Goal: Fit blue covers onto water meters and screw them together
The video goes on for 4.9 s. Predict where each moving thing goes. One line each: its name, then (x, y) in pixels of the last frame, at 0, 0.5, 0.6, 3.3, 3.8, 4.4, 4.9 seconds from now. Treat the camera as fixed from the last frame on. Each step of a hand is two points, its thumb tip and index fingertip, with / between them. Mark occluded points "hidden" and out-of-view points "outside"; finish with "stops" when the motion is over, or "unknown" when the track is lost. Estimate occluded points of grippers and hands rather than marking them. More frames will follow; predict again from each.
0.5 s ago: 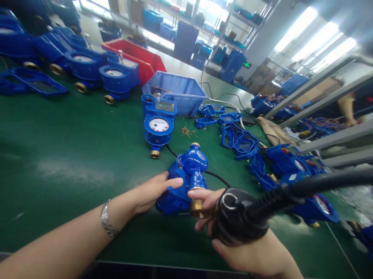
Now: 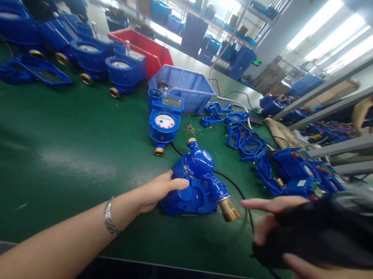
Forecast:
black electric screwdriver: (318, 236) (293, 180) (271, 166) hidden hidden (346, 206) (311, 157)
blue water meter with cover: (195, 184) (193, 181) (190, 178) (218, 199) (217, 200) (213, 198) (215, 200)
left hand: (191, 181)/(187, 175) (192, 180)/(191, 174) (193, 183)/(191, 173) (201, 174)/(202, 173) (208, 187)/(206, 194) (205, 192)/(192, 182) (210, 200)/(199, 182)
right hand: (268, 245)/(259, 209) (299, 172)/(288, 144) (246, 170)/(263, 144) unknown

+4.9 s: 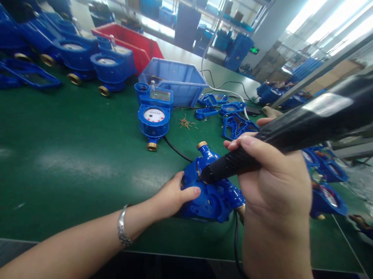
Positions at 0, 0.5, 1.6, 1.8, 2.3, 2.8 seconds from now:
black electric screwdriver: (288, 133) (262, 141) (336, 148) (256, 166) (250, 167) (252, 178)
blue water meter with cover: (209, 190) (205, 188) (194, 166) (194, 165) (206, 164) (192, 162)
left hand: (201, 189)/(194, 174) (196, 190)/(189, 175) (186, 166)/(180, 163) (186, 165)/(182, 163) (204, 151)/(205, 139) (238, 178)/(224, 166)
right hand: (244, 137)/(264, 121) (230, 143)/(247, 133) (320, 125)/(319, 132) (244, 152)/(252, 151) (239, 167)/(237, 167) (201, 191)/(197, 170)

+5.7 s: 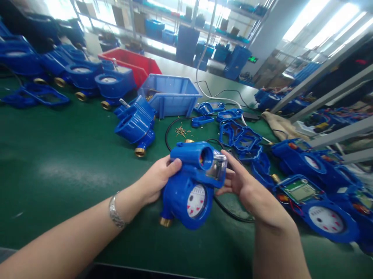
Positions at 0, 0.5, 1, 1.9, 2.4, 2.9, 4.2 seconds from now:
blue water meter with cover: (192, 184) (185, 191) (185, 188) (180, 187) stops
left hand: (185, 157)/(193, 157) (176, 173)/(181, 182) (161, 213)/(178, 180) (164, 225)/(183, 186) (170, 227)/(182, 192) (165, 226)/(183, 187) (177, 221)/(173, 192)
right hand: (241, 182)/(219, 151) (189, 186)/(199, 155) (189, 175)/(201, 151) (157, 227)/(182, 188) (159, 214)/(181, 186) unknown

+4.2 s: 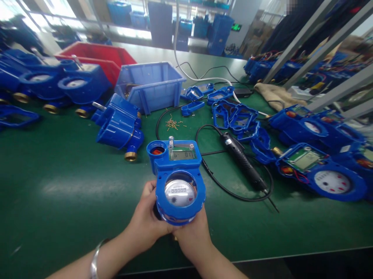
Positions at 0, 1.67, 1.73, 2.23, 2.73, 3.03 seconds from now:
blue water meter with cover: (178, 183) (208, 183) (211, 184) (216, 194) (162, 208) (80, 229)
left hand: (183, 219)/(175, 189) (203, 206)/(178, 156) (206, 214)/(181, 157) (231, 231)/(194, 162) (157, 230)/(152, 180) (81, 223)/(82, 203)

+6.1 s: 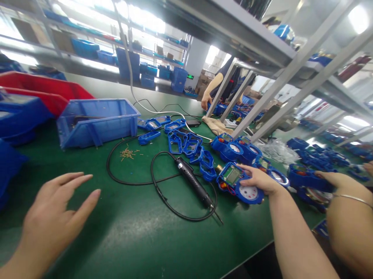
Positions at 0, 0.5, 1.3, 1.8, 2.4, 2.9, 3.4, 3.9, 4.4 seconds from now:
blue water meter with exposed circuit board: (240, 184) (227, 200) (118, 220) (112, 220) (117, 222) (116, 222) (111, 216) stops
blue plastic meter cover: (208, 169) (208, 169) (208, 169) (204, 163) (198, 162) (177, 170) (177, 215) (163, 197) (160, 195)
right hand: (240, 181)/(235, 165) (227, 193)/(225, 178) (180, 169)/(187, 162) (203, 171)/(204, 167) (206, 161)/(209, 162) (190, 169)/(190, 167) (168, 188)/(158, 200) (176, 195)/(160, 184) (174, 191)/(160, 182)

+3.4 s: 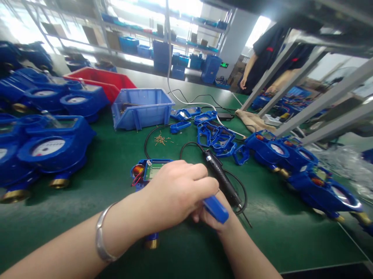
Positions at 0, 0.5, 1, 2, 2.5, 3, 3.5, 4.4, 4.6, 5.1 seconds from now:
blue water meter with exposed circuit board: (153, 198) (153, 198) (153, 198) (153, 198) (153, 198) (153, 198) (153, 198) (150, 191) stops
blue plastic meter cover: (213, 205) (198, 185) (195, 182) (200, 178) (202, 177) (197, 195) (185, 202) (182, 145) stops
left hand: (205, 186)/(212, 186) (196, 183)/(192, 157) (183, 157)/(184, 147) (203, 207)/(194, 167) (203, 225)/(211, 195) (197, 233)/(203, 221) (160, 247)/(172, 223) (137, 180)/(146, 181) (140, 178)/(141, 177) (127, 181)/(140, 179)
right hand: (201, 177)/(190, 186) (211, 185)/(194, 171) (208, 181)/(194, 170) (215, 178)/(202, 168) (217, 175)/(205, 167) (227, 195)/(199, 182) (176, 207)/(186, 158) (178, 159)/(175, 142) stops

